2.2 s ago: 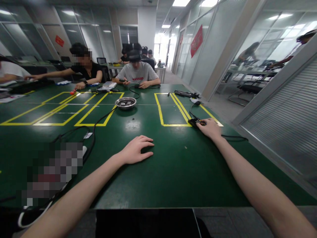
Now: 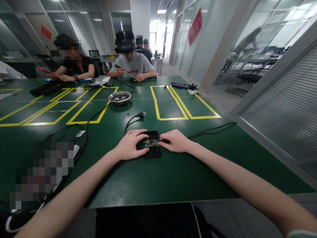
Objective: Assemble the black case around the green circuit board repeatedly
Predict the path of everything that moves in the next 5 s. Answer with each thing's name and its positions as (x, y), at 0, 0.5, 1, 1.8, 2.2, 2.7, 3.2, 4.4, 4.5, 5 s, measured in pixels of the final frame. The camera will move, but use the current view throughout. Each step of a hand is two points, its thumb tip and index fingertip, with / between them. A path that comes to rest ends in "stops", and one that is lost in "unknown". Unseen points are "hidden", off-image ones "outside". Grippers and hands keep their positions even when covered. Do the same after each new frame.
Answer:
green circuit board with black power cord: (151, 143) (151, 143) (151, 143) (151, 142) (151, 151) (153, 144) stops
black plastic case bottom half: (153, 153) (153, 153) (153, 153) (153, 153) (153, 153) (153, 147) stops
left hand: (147, 149)/(149, 139) (144, 140)/(146, 140) (144, 141)/(146, 142) (144, 140)/(142, 142) (143, 148)/(142, 150) (142, 145)/(144, 145) (142, 146)/(144, 148) (146, 151)/(145, 147) (145, 150)/(145, 147) (144, 139)/(146, 133)
right hand: (158, 144)/(162, 144) (156, 143)/(162, 143) (155, 143)/(163, 143) (156, 140)/(164, 144) (158, 150)/(165, 152) (160, 143)/(162, 143) (160, 139)/(164, 144) (162, 140)/(155, 139) (161, 139)/(156, 139) (160, 139)/(156, 131)

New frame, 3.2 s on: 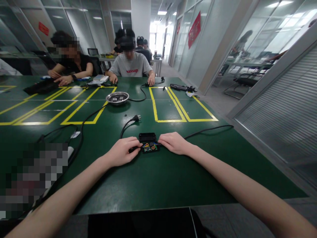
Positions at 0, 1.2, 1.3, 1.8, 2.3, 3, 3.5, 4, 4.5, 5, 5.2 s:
black plastic case top half: (147, 137) (148, 137) (148, 137) (150, 136) (150, 137) (149, 138) (149, 142) (150, 144) stops
left hand: (139, 149)/(141, 151) (143, 154)/(142, 149) (142, 152)/(142, 149) (141, 142)/(143, 135) (142, 139)/(141, 138) (138, 136)/(140, 141) (141, 136)/(141, 142) (145, 145)/(145, 143) (148, 155)/(145, 149) (149, 152)/(145, 148) (149, 151)/(145, 146)
right hand: (157, 142)/(161, 146) (159, 142)/(152, 141) (158, 141)/(153, 141) (157, 141)/(153, 133) (158, 141)/(152, 132) (159, 138)/(152, 131) (160, 136)/(153, 136) (156, 148)/(151, 137) (157, 155)/(155, 146) (152, 152)/(150, 147) (152, 151)/(151, 146)

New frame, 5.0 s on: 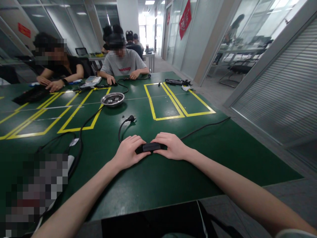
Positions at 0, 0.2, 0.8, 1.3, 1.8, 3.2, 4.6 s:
black plastic case bottom half: (151, 150) (152, 149) (154, 145) (155, 145) (154, 146) (156, 148) (196, 115)
black plastic case top half: (151, 146) (152, 146) (155, 142) (155, 141) (155, 142) (156, 143) (197, 112)
left hand: (151, 152)/(146, 148) (150, 150)/(147, 146) (149, 148)/(145, 141) (150, 147)/(148, 141) (149, 148)/(148, 143) (152, 149)/(152, 142) (148, 151)/(152, 144)
right hand: (153, 151)/(152, 147) (153, 150)/(152, 146) (156, 148)/(153, 142) (155, 147)/(153, 141) (153, 148)/(152, 142) (153, 147)/(151, 140) (194, 114)/(194, 108)

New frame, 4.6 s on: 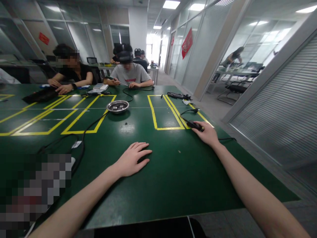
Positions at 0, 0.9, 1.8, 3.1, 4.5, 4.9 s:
black plastic case bottom half: (196, 128) (202, 126) (201, 125) hidden (154, 177) (152, 171)
black plastic case top half: (196, 125) (202, 124) (202, 122) hidden (149, 156) (150, 147)
left hand: (147, 160)/(152, 152) (147, 159)/(151, 152) (147, 159)/(152, 152) (148, 159)/(152, 152) (151, 174)/(151, 156) (148, 168)/(150, 151)
right hand: (193, 126)/(193, 121) (198, 126)/(204, 123) (201, 125)/(203, 122) unknown

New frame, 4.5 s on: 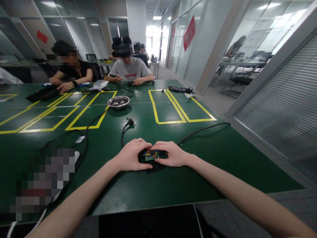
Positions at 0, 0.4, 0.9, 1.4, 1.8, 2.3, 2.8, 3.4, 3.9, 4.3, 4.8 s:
green circuit board with black power cord: (151, 155) (154, 151) (153, 152) (151, 148) (150, 147) (149, 146) (150, 157) (151, 152) (150, 149) stops
black plastic case bottom half: (155, 167) (153, 162) (153, 162) (153, 162) (153, 162) (153, 162) (153, 162) (152, 155) (151, 152) stops
black plastic case top half: (150, 149) (151, 140) (149, 140) stops
left hand: (153, 167)/(152, 150) (150, 162)/(152, 145) (149, 160)/(150, 145) (148, 158)/(153, 142) (147, 155)/(152, 139) (138, 148)/(139, 148) (138, 158)/(138, 156) (139, 154)/(139, 154) (139, 150)/(140, 151) (141, 150)/(140, 154) (139, 143)/(140, 143)
right hand: (156, 160)/(148, 152) (157, 154)/(151, 147) (161, 154)/(159, 147) (160, 148)/(164, 148) (160, 147)/(163, 147) (159, 146)/(162, 147) (160, 155)/(164, 156) (160, 151)/(162, 152) (160, 146)/(159, 149) (159, 147)/(160, 150) (158, 142)/(159, 144)

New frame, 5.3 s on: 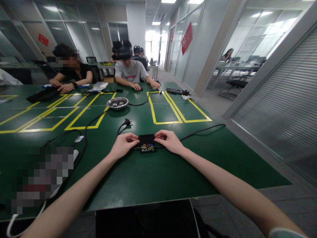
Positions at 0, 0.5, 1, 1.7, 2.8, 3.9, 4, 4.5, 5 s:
black plastic case bottom half: (148, 151) (148, 151) (148, 151) (148, 150) (148, 151) (150, 152) (150, 152) (154, 152) (162, 132)
black plastic case top half: (147, 139) (147, 139) (147, 141) (147, 146) (148, 147) (150, 148) (151, 147) (154, 148) (163, 129)
left hand: (140, 141)/(139, 141) (139, 141)/(138, 141) (134, 141)/(137, 143) (143, 147)/(141, 146) (147, 153)/(142, 149) (150, 153)/(148, 149) (150, 153)/(148, 149) (149, 153)/(152, 144) (144, 145)/(148, 133)
right hand: (154, 140)/(154, 138) (153, 141)/(154, 139) (157, 136)/(156, 142) (152, 149)/(153, 145) (151, 152)/(150, 146) (150, 152)/(147, 144) (150, 152)/(146, 143) (152, 144)/(154, 145) (160, 133)/(159, 128)

